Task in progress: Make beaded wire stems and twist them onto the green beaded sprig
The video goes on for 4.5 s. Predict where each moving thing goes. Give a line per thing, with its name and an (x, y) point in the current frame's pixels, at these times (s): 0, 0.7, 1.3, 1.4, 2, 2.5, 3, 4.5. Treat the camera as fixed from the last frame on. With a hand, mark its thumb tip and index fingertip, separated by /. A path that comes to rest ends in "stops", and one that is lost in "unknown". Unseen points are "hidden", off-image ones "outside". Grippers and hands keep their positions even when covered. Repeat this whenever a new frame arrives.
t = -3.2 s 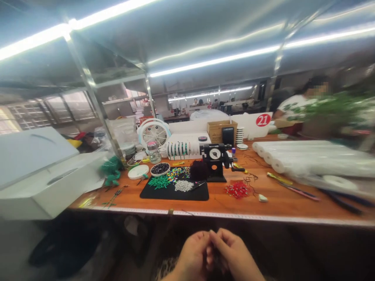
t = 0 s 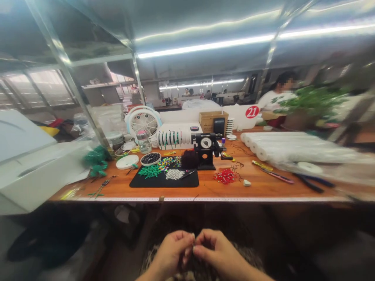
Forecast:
green beaded sprig: (193, 246) (195, 245) (198, 236) (203, 230) (215, 228) (212, 221) (208, 213) (201, 216)
thin dark wire strand: hidden hidden hidden hidden hidden (214, 176) (219, 200) (212, 200)
left hand: (194, 233)/(187, 250) (195, 237)/(188, 252) (201, 238)/(192, 249) (202, 229)/(199, 232) (214, 175)/(213, 180) (212, 173)/(210, 176) (211, 214)/(200, 203) (204, 218)/(203, 224)
right hand: (194, 248)/(199, 254) (191, 248)/(201, 257) (194, 226)/(198, 231) (203, 218)/(208, 227) (215, 230)/(220, 237) (219, 212)/(223, 224) (209, 212)/(210, 219) (202, 210)/(204, 219)

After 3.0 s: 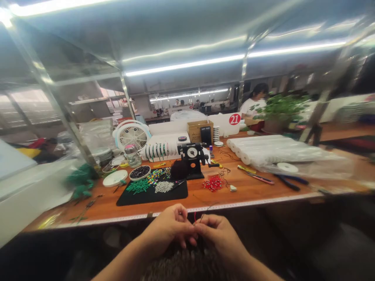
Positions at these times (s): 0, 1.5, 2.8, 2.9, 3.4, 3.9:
green beaded sprig: (195, 228) (189, 232) (189, 231) (189, 231) (189, 232) (183, 224)
thin dark wire strand: (205, 212) (199, 213) (197, 215) (197, 216) (197, 216) (189, 207)
left hand: (198, 229)/(187, 217) (191, 233)/(190, 241) (191, 231)/(193, 236) (190, 231)/(193, 236) (192, 233)/(194, 237) (183, 223)/(183, 225)
right hand: (195, 227)/(198, 234) (189, 225)/(192, 234) (187, 222)/(189, 236) (186, 222)/(190, 237) (186, 223)/(190, 242) (213, 208)/(210, 204)

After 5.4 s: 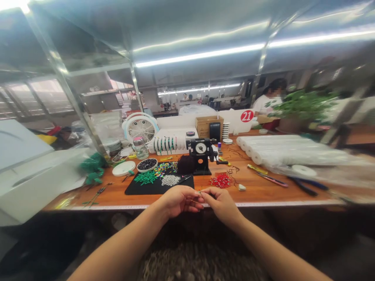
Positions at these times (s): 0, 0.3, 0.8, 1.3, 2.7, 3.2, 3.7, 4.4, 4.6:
green beaded sprig: (199, 195) (199, 194) (194, 193) (196, 180) (189, 191) (188, 183) (184, 184) (183, 187) (185, 182)
thin dark wire strand: (200, 192) (199, 191) (195, 190) hidden (190, 189) (186, 180) (184, 182) (184, 184) hidden
left hand: (199, 196)/(202, 198) (199, 195)/(200, 198) (191, 191)/(194, 196) (194, 192)/(201, 193) (187, 186)/(187, 192) (187, 189)/(189, 192) (184, 189)/(186, 192) (183, 186)/(183, 191) (184, 190)/(187, 190)
right hand: (200, 193)/(197, 198) (199, 192)/(197, 198) (199, 194)/(196, 198) (194, 177)/(193, 182) (188, 193)/(188, 199) (188, 175)/(187, 178) (188, 185)/(182, 188) (186, 189)/(181, 192) (185, 175)/(183, 181)

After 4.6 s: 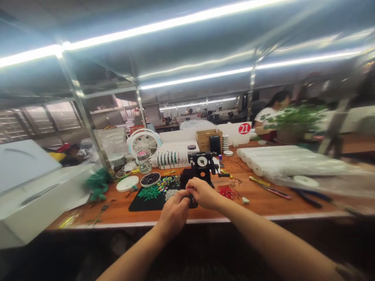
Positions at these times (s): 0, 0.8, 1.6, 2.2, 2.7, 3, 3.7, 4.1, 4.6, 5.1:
green beaded sprig: (190, 196) (189, 194) (191, 193) (193, 198) (196, 194) (196, 195) (195, 199) stops
thin dark wire strand: hidden hidden (191, 191) (193, 194) (196, 192) (196, 193) (196, 196) stops
left hand: (189, 204)/(193, 204) (187, 196)/(191, 201) (191, 193)/(192, 196) (196, 198)/(193, 197) (195, 194)/(194, 193) (196, 194)/(194, 193) (196, 192)/(195, 195) (199, 201)/(201, 201) (194, 196)/(193, 200) (195, 198)/(196, 199)
right hand: (190, 189)/(188, 194) (190, 190)/(185, 193) (193, 193)/(191, 197) (195, 196)/(193, 200) (197, 194)/(194, 196) (197, 195)/(194, 198) (196, 198)/(195, 204) (200, 194)/(202, 201) (200, 199)/(198, 205) (201, 198)/(200, 204)

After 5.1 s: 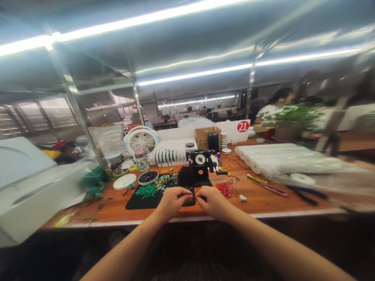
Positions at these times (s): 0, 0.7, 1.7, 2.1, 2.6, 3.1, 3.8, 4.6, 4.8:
thin dark wire strand: (195, 196) (196, 190) (195, 188) (193, 197) (192, 196) (191, 192) (192, 195) (193, 190) (195, 193)
left hand: (192, 197)/(193, 198) (198, 187)/(197, 199) (192, 192)/(196, 194) (193, 195)/(192, 199) (189, 196)/(190, 199) (192, 200)/(195, 203) (191, 198)/(194, 205) (192, 195)/(193, 199) (197, 197)/(195, 202)
right hand: (198, 197)/(197, 202) (197, 196)/(197, 203) (194, 192)/(193, 195) (193, 199)/(193, 201) (199, 197)/(195, 203) (195, 191)/(190, 193) (195, 197)/(193, 197) (197, 188)/(200, 194) (197, 189)/(200, 198)

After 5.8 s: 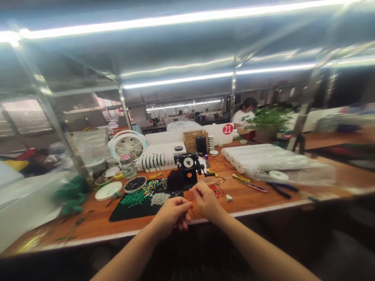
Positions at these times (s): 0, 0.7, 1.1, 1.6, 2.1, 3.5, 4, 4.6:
green beaded sprig: (192, 207) (185, 269) (183, 235) (176, 243) (174, 243) hidden hidden (195, 259)
thin dark wire strand: (192, 200) (183, 261) (182, 228) (179, 243) (179, 247) hidden hidden hidden
blue-handled pliers: (281, 187) (281, 187) (281, 187) (281, 187) (281, 187) (275, 178) (279, 183) (225, 246)
left hand: (193, 202)/(189, 208) (184, 271)/outside (187, 238)/(185, 241) (175, 227)/(175, 233) (173, 235)/(170, 235) unknown
right hand: (192, 190)/(194, 197) (181, 250)/(184, 259) (183, 215)/(186, 227) (173, 254)/(181, 258) (182, 251)/(189, 256) (268, 182)/(273, 179) (277, 185)/(280, 184) (230, 261)/(242, 271)

